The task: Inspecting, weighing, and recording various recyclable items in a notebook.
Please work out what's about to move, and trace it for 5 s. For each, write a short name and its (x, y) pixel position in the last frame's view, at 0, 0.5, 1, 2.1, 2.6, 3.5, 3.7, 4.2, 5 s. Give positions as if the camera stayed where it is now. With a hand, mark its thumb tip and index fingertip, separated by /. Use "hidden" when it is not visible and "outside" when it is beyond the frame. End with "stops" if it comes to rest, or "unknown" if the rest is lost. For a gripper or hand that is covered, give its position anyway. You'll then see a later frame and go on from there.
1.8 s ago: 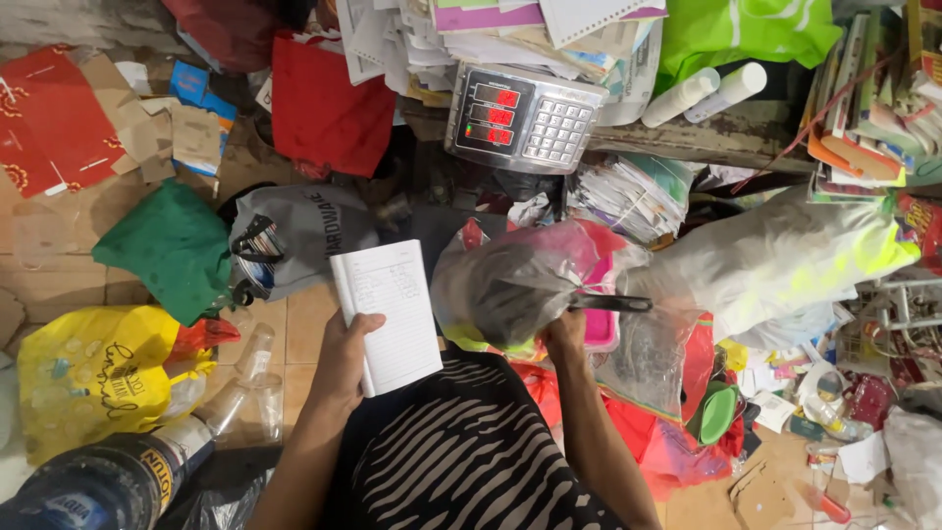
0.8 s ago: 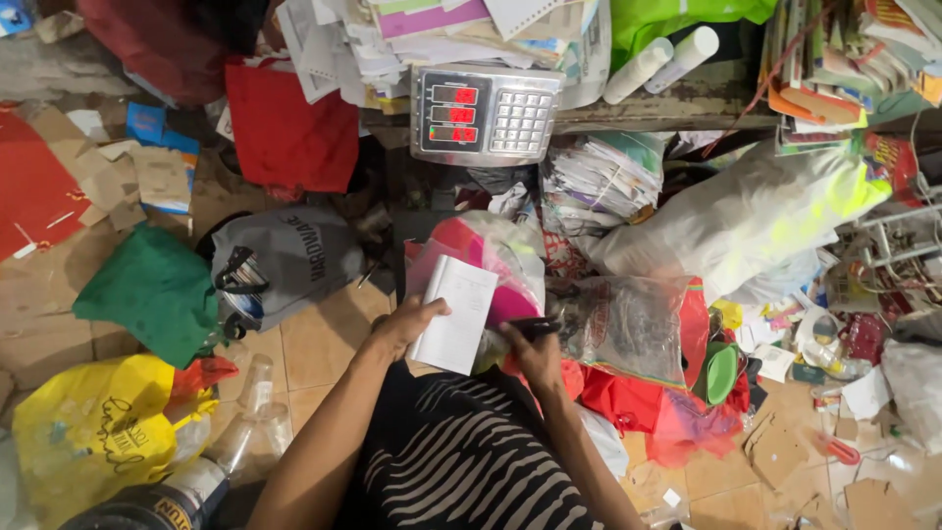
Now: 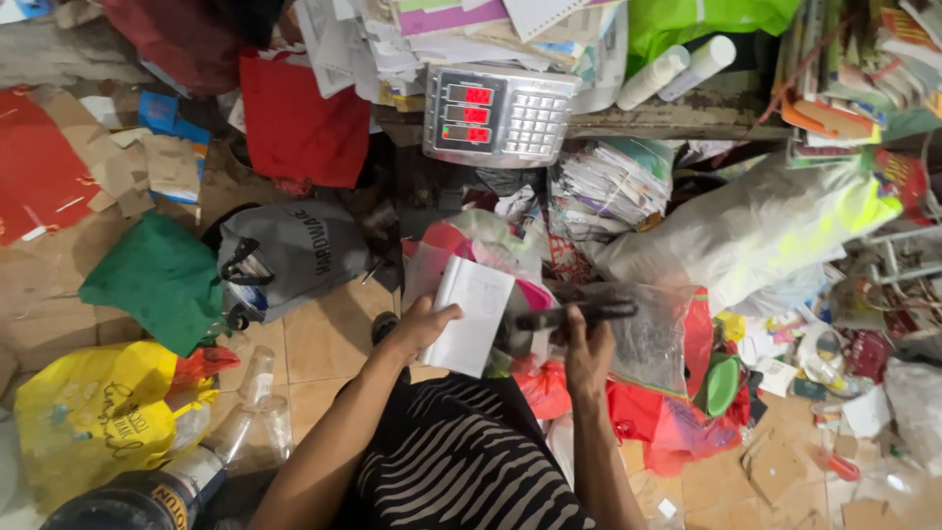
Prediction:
small white notebook: (468, 315) (460, 313) (459, 317) (459, 294) (516, 281) (468, 269) (450, 262) (465, 265) (497, 231)
black frying pan: (537, 321) (646, 296) (549, 298) (585, 264) (637, 231) (553, 282) (536, 278) (510, 287) (547, 209)
left hand: (461, 311)/(467, 307) (455, 310)/(458, 300) (456, 313)/(460, 305) (457, 291)/(459, 281) (515, 281)/(516, 266) (459, 264)/(468, 260) (441, 257)/(451, 251) (457, 261)/(463, 260) (490, 227)/(497, 222)
right hand: (573, 307)/(571, 311) (780, 339)/(770, 328) (491, 356)/(505, 363) (564, 362)/(565, 354) (612, 331)/(628, 324) (610, 303)/(606, 283) (597, 268)/(595, 266) (517, 250)/(534, 235) (571, 188)/(575, 193)

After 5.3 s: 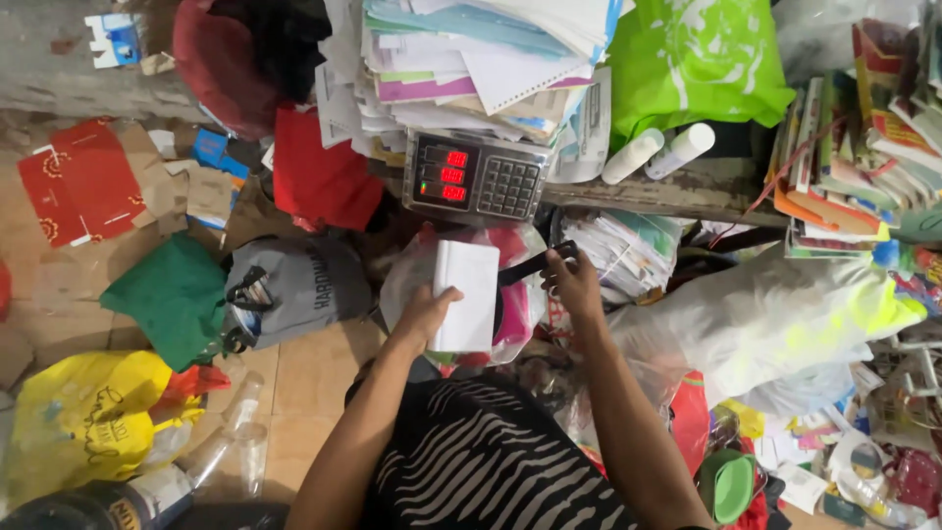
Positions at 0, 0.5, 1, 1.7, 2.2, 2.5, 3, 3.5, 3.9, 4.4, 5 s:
small white notebook: (464, 296) (411, 304) (331, 338) (287, 364) (305, 349) (303, 358) (306, 354) (297, 353) (295, 353) (302, 354) (323, 364)
black frying pan: (503, 280) (500, 286) (461, 289) (398, 313) (427, 309) (407, 310) (418, 315) (451, 295) (441, 306) (448, 309) (457, 296)
clear bag of pink and yellow plastics: (464, 287) (464, 287) (457, 292) (397, 317) (426, 306) (418, 307) (421, 312) (437, 309) (427, 303) (437, 308) (457, 298)
left hand: (459, 294)/(461, 288) (399, 304)/(413, 299) (314, 337)/(336, 329) (269, 366)/(293, 357) (286, 352)/(312, 342) (285, 359)/(310, 349) (286, 355)/(313, 346) (277, 354)/(304, 346) (273, 356)/(301, 344) (283, 356)/(312, 345) (301, 362)/(338, 352)
right hand: (551, 251)/(552, 255) (597, 313)/(585, 306) (453, 339)/(477, 309) (463, 354)/(469, 360) (467, 325)/(473, 315) (445, 317)/(447, 308) (466, 312)/(470, 296) (486, 295)/(505, 287) (480, 296)/(481, 291) (479, 292)/(491, 277) (453, 346)/(445, 332)

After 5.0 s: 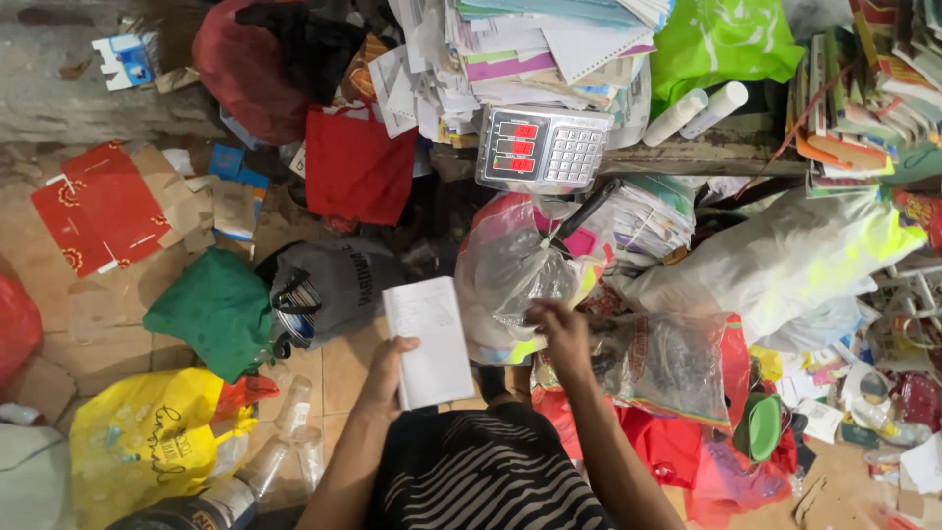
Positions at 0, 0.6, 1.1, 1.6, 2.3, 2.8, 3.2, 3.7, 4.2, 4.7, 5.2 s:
small white notebook: (428, 342) (462, 386) (513, 438) (501, 440) (424, 422) (358, 379) (371, 368) (377, 372) (399, 354) (449, 319) (504, 297)
blue pen: hidden (503, 367) (561, 392) (612, 394) (572, 351) (549, 330) (548, 351) (639, 389) (551, 341) (601, 320) (631, 296)
left hand: (413, 341)/(436, 330) (451, 382)/(469, 371) (509, 443)/(508, 423) (500, 447)/(495, 422) (421, 434)/(425, 411) (349, 386)/(359, 365) (359, 375)/(376, 356) (362, 380)/(375, 354) (388, 360)/(405, 339) (439, 325)/(447, 304) (491, 307)/(502, 288)
right hand: (544, 312)/(532, 302) (507, 376)/(499, 384) (565, 410)/(550, 409) (613, 414)/(600, 409) (572, 358)/(563, 366) (543, 349)/(533, 346) (531, 357)/(527, 361) (611, 363)/(605, 349) (524, 360)/(513, 370) (575, 313)/(565, 324) (592, 300)/(582, 308)

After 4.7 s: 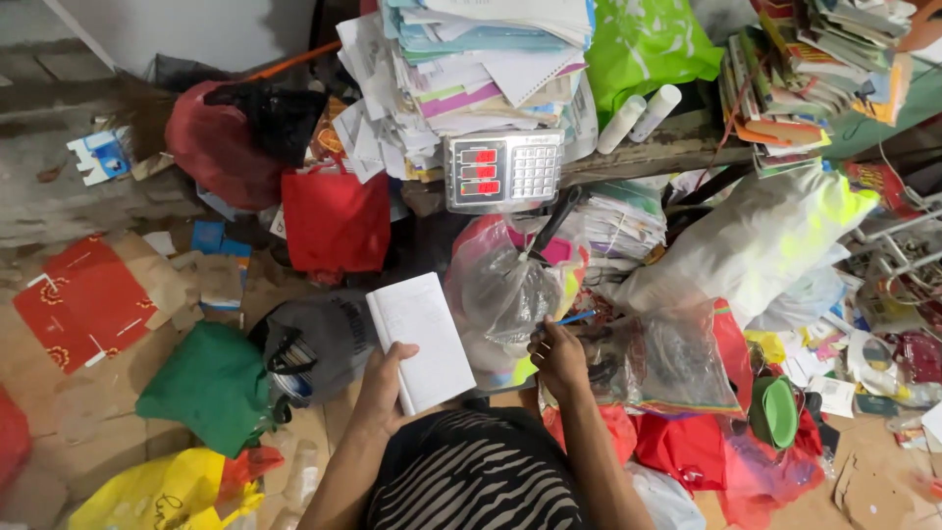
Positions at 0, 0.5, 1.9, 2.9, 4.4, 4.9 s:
small white notebook: (421, 342) (467, 310) (590, 273) (596, 277) (599, 302) (601, 308)
blue pen: (571, 319) (586, 287) (693, 322) (691, 333) (699, 366) (699, 366)
left hand: (411, 348)/(418, 328) (454, 321)/(465, 303) (575, 298)/(573, 250) (577, 300)/(576, 254) (580, 328)/(583, 288) (583, 333)/(580, 284)
right hand: (546, 317)/(539, 330) (551, 299)/(544, 308) (605, 288)/(619, 277) (609, 301)/(625, 287) (618, 330)/(634, 319) (622, 329)/(639, 318)

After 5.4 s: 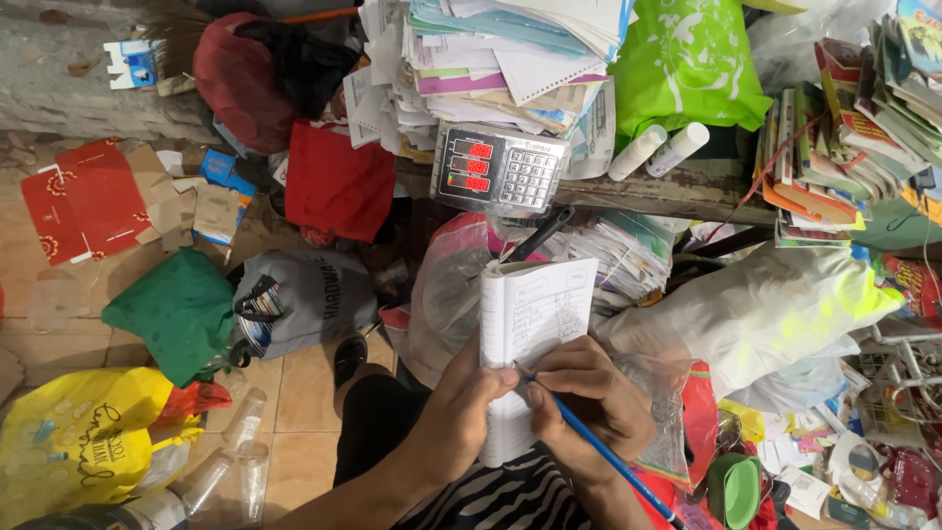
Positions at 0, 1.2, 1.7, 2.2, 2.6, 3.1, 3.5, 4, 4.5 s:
blue pen: (601, 446) (606, 450) (608, 449) (608, 447) (606, 446) (608, 448) (622, 449) (607, 454) (602, 445)
left hand: (504, 376)/(526, 324) (505, 375)/(526, 333) (504, 374)/(524, 330) (502, 375)/(525, 337) (499, 373)/(525, 338) (502, 375)/(524, 332) (502, 374)/(524, 328) (520, 382)/(532, 337) (522, 381)/(531, 333)
right hand: (534, 379)/(551, 374) (538, 383)/(558, 379) (541, 381)/(561, 379) (540, 383)/(559, 379) (543, 381)/(563, 377) (543, 380)/(562, 378) (562, 380)/(582, 382) (548, 384)/(569, 383) (542, 378)/(565, 380)

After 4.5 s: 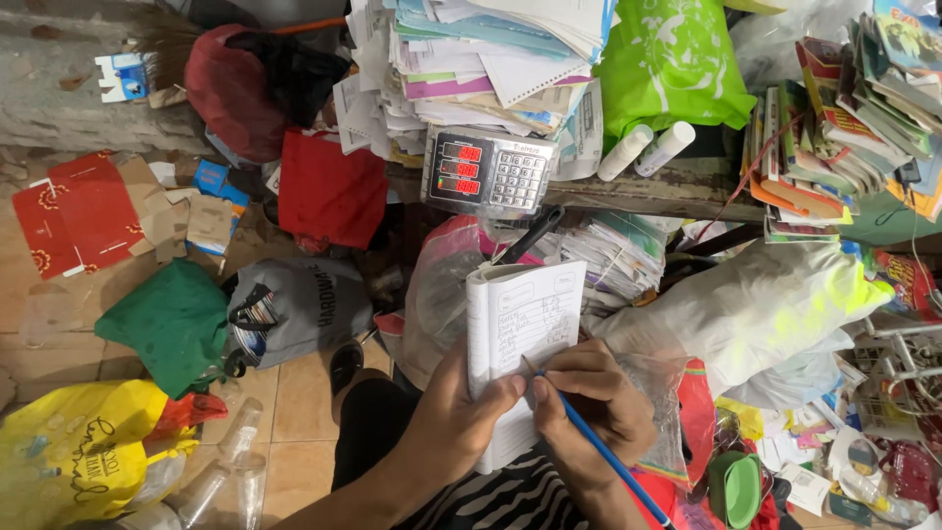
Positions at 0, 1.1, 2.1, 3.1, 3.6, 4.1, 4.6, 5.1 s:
small white notebook: (521, 358) (524, 360) (504, 352) (359, 319) (331, 328) (317, 332) stops
blue pen: (595, 440) (603, 447) (622, 430) (497, 413) (402, 420) (384, 429) stops
left hand: (515, 380)/(523, 333) (516, 384)/(523, 328) (501, 370)/(510, 333) (351, 325)/(377, 307) (320, 338)/(344, 307) (301, 343)/(336, 312) stops
right hand: (535, 376)/(557, 377) (541, 379)/(562, 383) (586, 375)/(589, 368) (461, 330)/(461, 326) (368, 337)/(377, 331) (350, 355)/(362, 349) stops

